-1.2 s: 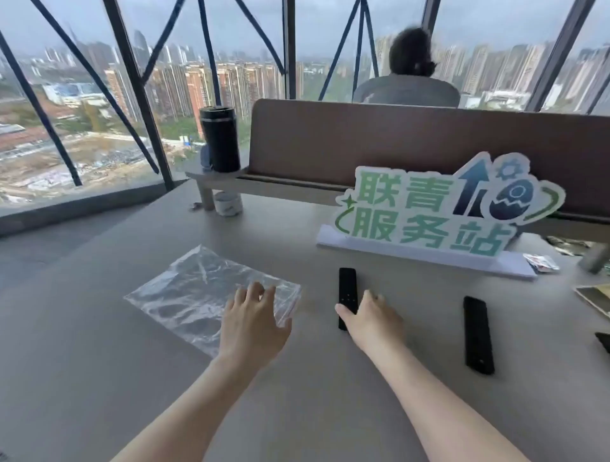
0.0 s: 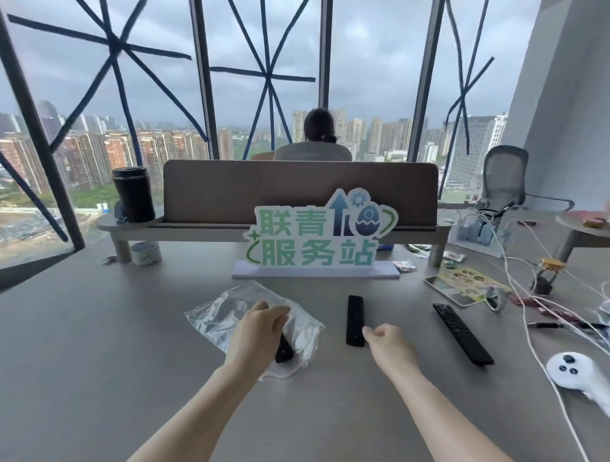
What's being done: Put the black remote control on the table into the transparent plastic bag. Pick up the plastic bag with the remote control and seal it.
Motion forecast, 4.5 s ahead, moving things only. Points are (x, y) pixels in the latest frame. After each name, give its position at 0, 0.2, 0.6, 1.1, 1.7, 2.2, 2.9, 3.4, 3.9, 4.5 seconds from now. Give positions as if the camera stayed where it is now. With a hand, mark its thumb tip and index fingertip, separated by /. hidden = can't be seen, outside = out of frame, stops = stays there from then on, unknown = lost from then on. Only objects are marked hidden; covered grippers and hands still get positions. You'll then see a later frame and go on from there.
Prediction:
transparent plastic zip bag: (253, 326) (258, 331) (258, 327) (285, 336) (285, 341) (281, 338) (275, 347) (306, 304) (331, 322) (352, 346)
black remote control: (356, 320) (355, 318) (392, 331) (318, 341) (318, 341) hidden hidden hidden hidden hidden
long black remote control: (463, 333) (463, 333) (463, 333) (463, 333) (448, 337) (333, 365) hidden hidden hidden hidden
left hand: (281, 315)/(291, 312) (283, 328)/(289, 334) (295, 307)/(297, 323) (320, 304)/(325, 310) (316, 335)/(321, 346) (319, 324)/(324, 328) (260, 391)/(278, 362) (250, 236)/(246, 233) (258, 254)/(262, 257) (318, 243)/(320, 243)
right hand: (367, 327)/(370, 344) (345, 322)/(365, 333) (408, 336)/(406, 359) (388, 345)/(381, 358) (460, 354)/(460, 360) (347, 368)/(342, 383) (347, 349)/(337, 349) (360, 224)/(349, 220) (396, 232)/(384, 237) (323, 238)/(333, 243)

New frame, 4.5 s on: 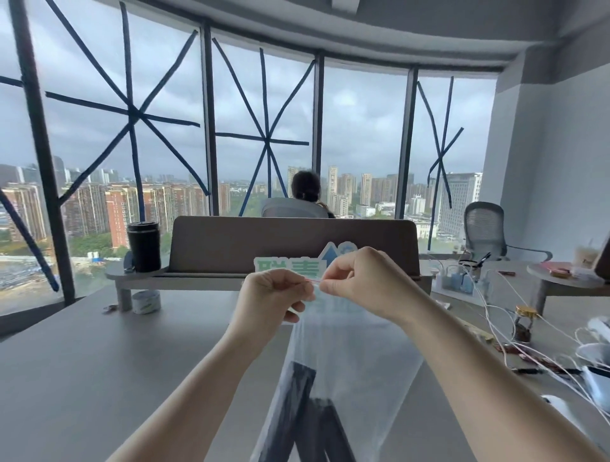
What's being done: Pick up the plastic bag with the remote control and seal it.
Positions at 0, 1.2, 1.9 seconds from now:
transparent plastic zip bag: (338, 376) (302, 356) (265, 354)
left hand: (310, 289)/(312, 289) (263, 272)/(269, 274) (214, 265)/(218, 267)
right hand: (314, 285)/(323, 289) (333, 286)/(338, 299) (330, 281)/(338, 295)

